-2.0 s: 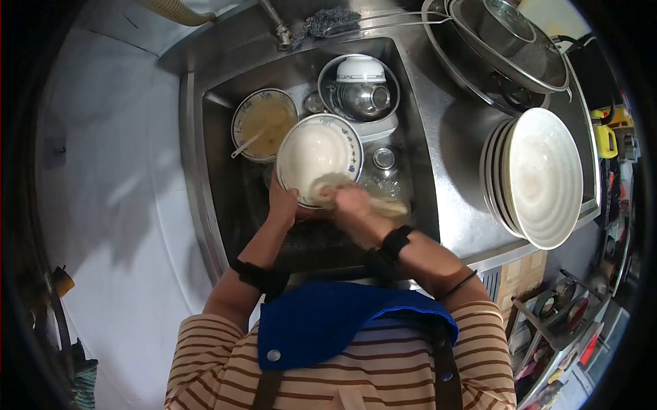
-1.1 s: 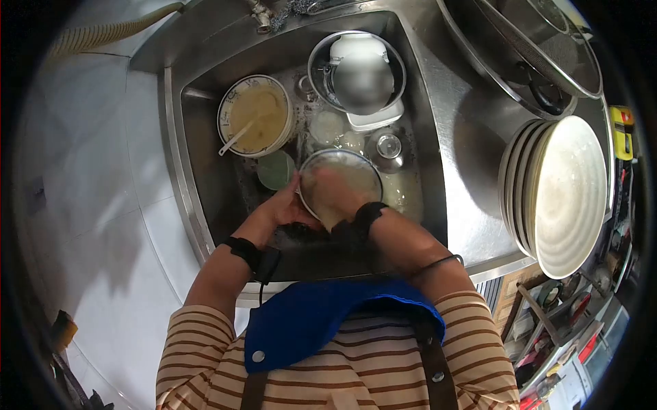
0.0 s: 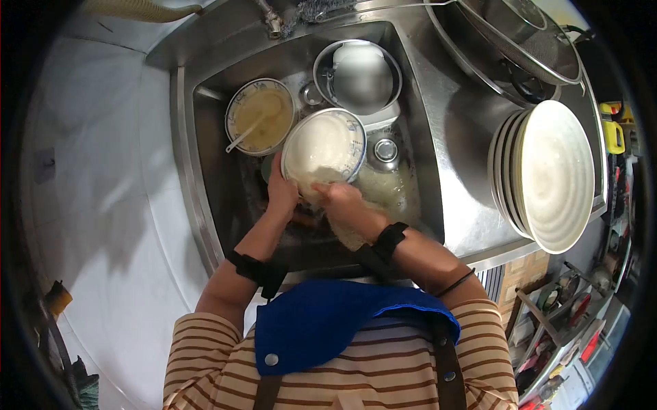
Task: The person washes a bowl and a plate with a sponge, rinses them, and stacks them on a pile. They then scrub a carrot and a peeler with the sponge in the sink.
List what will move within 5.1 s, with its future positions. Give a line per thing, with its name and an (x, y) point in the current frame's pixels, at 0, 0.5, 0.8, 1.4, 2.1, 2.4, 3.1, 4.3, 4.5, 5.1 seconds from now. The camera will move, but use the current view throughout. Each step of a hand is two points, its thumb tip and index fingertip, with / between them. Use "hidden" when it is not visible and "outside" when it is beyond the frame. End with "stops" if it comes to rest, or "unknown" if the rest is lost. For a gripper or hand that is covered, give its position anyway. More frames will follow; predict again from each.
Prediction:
white bowl with blue-patterned rim: (323, 152) (343, 160) (332, 161) (322, 157) (334, 179) (321, 167) (318, 168) (301, 165) (291, 166) (305, 151)
long beige loofah sponge: (338, 209) (336, 187) (352, 196) (386, 169) (383, 152) (384, 168) (388, 172) (404, 161) (382, 179) (376, 166)
left hand: (294, 178)/(290, 156) (317, 194)/(324, 181) (306, 180)/(314, 175) (332, 201)/(330, 184) (329, 208)/(336, 187) (298, 185)/(299, 158) (274, 181)/(284, 159) (284, 186)/(288, 165) (277, 185)/(279, 165) (289, 205)/(292, 190)
right hand: (325, 201)/(316, 186) (312, 165)/(309, 149) (314, 207)/(306, 193) (362, 165)/(353, 148) (353, 149)/(331, 127) (376, 152)/(363, 126) (386, 153)/(373, 130) (355, 163)/(341, 142) (353, 173)/(336, 161) (376, 148)/(359, 126)

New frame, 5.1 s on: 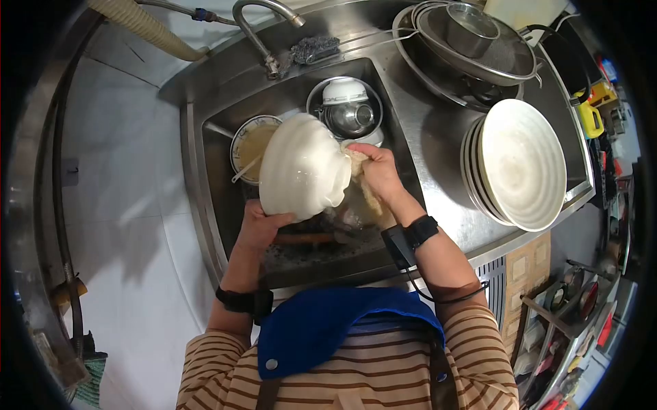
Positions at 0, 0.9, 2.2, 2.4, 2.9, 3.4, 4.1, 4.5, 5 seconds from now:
white bowl with blue-patterned rim: (303, 169) (305, 178) (299, 176) (303, 173) (525, 146) (533, 162) stops
long beige loofah sponge: (363, 182) (366, 201) (375, 161) (372, 171) (395, 240) (384, 220) (371, 197) (373, 198) (377, 200)
white plastic spoon: (246, 169) (246, 169) (246, 169) (246, 169) (246, 169) (246, 169) (258, 162) (278, 158) (306, 200)
left hand: (292, 215)/(294, 203) (285, 197)/(284, 177) (283, 198)/(285, 178) (300, 193)/(300, 174) (494, 236)/(509, 223) (508, 221)/(532, 208) (253, 175)/(247, 175) (266, 186)/(263, 185) (281, 173)/(278, 169)
right hand: (362, 167)/(346, 150) (363, 181)/(356, 153) (375, 164)/(362, 142) (366, 176)/(346, 158) (366, 182)/(370, 163) (380, 194)/(375, 171) (367, 188)/(355, 168) (368, 189)/(355, 169) (374, 191)/(362, 170)

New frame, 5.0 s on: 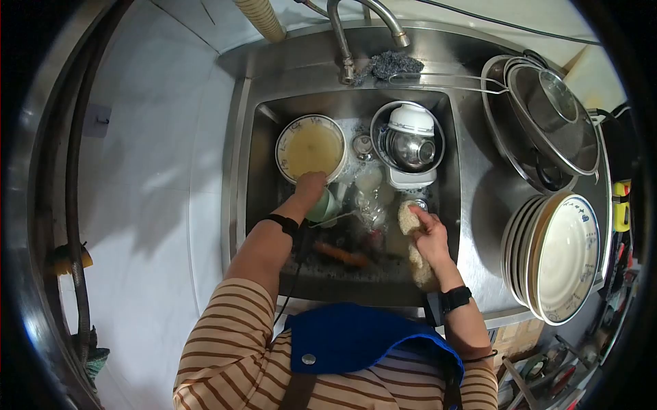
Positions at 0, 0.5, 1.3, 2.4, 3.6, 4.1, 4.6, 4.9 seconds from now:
white bowl with blue-patterned rim: (311, 150) (312, 149) (313, 149) (347, 169) (367, 198) (370, 217) (367, 217) (365, 211)
long beige loofah sponge: (416, 243) (407, 242) (411, 242) (427, 220) (363, 218) (413, 227) (414, 224) (408, 203)
left hand: (325, 182)/(323, 177) (319, 187)/(320, 182) (339, 174)/(340, 169) (321, 180)/(321, 168) (353, 195)/(355, 201) (358, 222)/(352, 206) (352, 229)/(343, 197) (349, 228)/(338, 193)
right hand: (415, 233)/(411, 209) (408, 235)/(402, 213) (410, 236)/(406, 213) (432, 213)/(432, 181) (354, 196)/(361, 187) (381, 211)/(383, 200) (382, 229)/(375, 217) (392, 215)/(379, 200)

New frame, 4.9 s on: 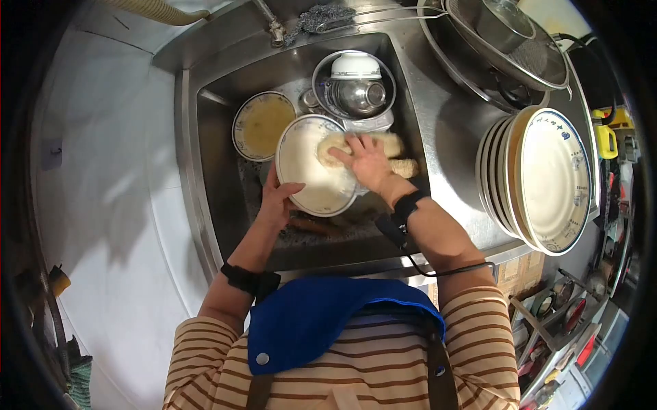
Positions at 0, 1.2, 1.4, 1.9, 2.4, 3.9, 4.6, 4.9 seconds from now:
white bowl with blue-patterned rim: (317, 165) (351, 167) (355, 171) (369, 198) (348, 179) (328, 163) (328, 164) (338, 155)
long beige loofah sponge: (364, 149) (343, 184) (338, 178) (357, 208) (352, 218) (375, 157) (372, 172) (361, 171)
left hand: (303, 186)/(287, 154) (307, 162)/(332, 169) (315, 160)/(331, 168) (343, 187)/(347, 181) (321, 176)/(330, 182) (346, 196)/(340, 172) (337, 202)/(341, 187) (337, 183)/(340, 160)
right hand: (350, 165)/(333, 152) (331, 174)/(322, 159) (344, 155)/(349, 141) (366, 183)/(374, 171) (322, 205)/(319, 190) (375, 142)/(372, 115) (374, 159)/(369, 129) (338, 182)/(317, 163)

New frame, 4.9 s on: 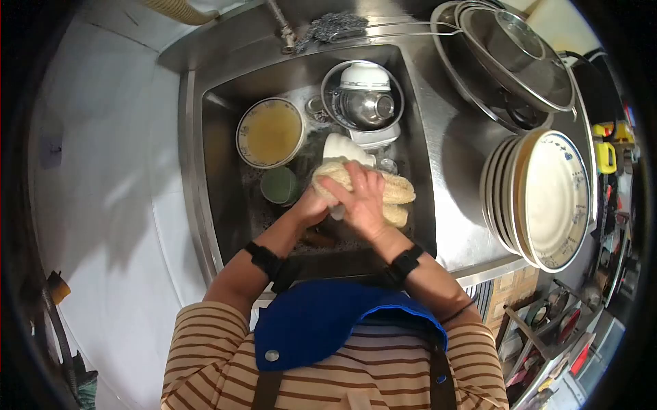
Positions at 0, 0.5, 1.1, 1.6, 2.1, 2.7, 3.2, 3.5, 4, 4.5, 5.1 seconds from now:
white bowl with blue-patterned rim: (346, 167) (323, 179) (328, 185) (327, 180) (310, 181) (328, 183) (368, 99) (577, 205) (566, 204) stops
long beige loofah sponge: (370, 186) (380, 183) (378, 194) (345, 204) (388, 186) (385, 156) (378, 208) (393, 204) (387, 203) (381, 201) (372, 205)
left hand: (344, 195)/(348, 172) (314, 205)/(314, 176) (293, 195)/(301, 180) (310, 204)/(315, 185) (299, 200)/(301, 180) (301, 168)/(316, 160) (339, 194)/(349, 167) (539, 247)/(545, 250) (510, 248)/(539, 236) (290, 168)/(273, 160) (260, 159)/(255, 157)
right hand: (346, 195)/(327, 175) (380, 171)/(371, 149) (380, 168)/(376, 149) (334, 207)/(319, 193) (361, 183)/(349, 171) (363, 163)/(347, 146) (356, 235)/(341, 224) (350, 214)/(338, 202) (348, 200)/(342, 186) (363, 216)/(351, 196) (362, 211)/(352, 192)

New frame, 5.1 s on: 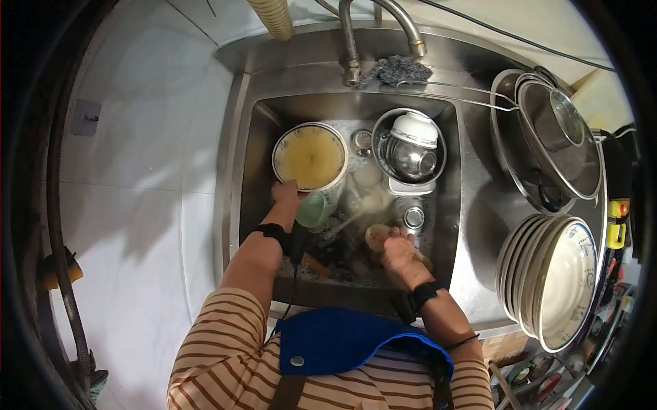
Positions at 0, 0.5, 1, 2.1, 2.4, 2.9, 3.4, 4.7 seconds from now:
white bowl with blue-patterned rim: (309, 157) (320, 162) (382, 227) (335, 168) (336, 164) (336, 165) (558, 252) hidden
left hand: (297, 181)/(291, 178) (302, 194)/(296, 182) (360, 244)/(357, 231) (312, 184)/(323, 184) (320, 188)/(329, 187) (293, 182)/(312, 176) (345, 209)/(348, 206) (390, 231)/(392, 221)
right hand: (384, 255)/(378, 235) (365, 220)/(380, 199) (416, 249)/(418, 232) (358, 178)/(370, 163) (357, 175)/(379, 160) (370, 183)/(371, 169) (563, 296)/(556, 292) unknown

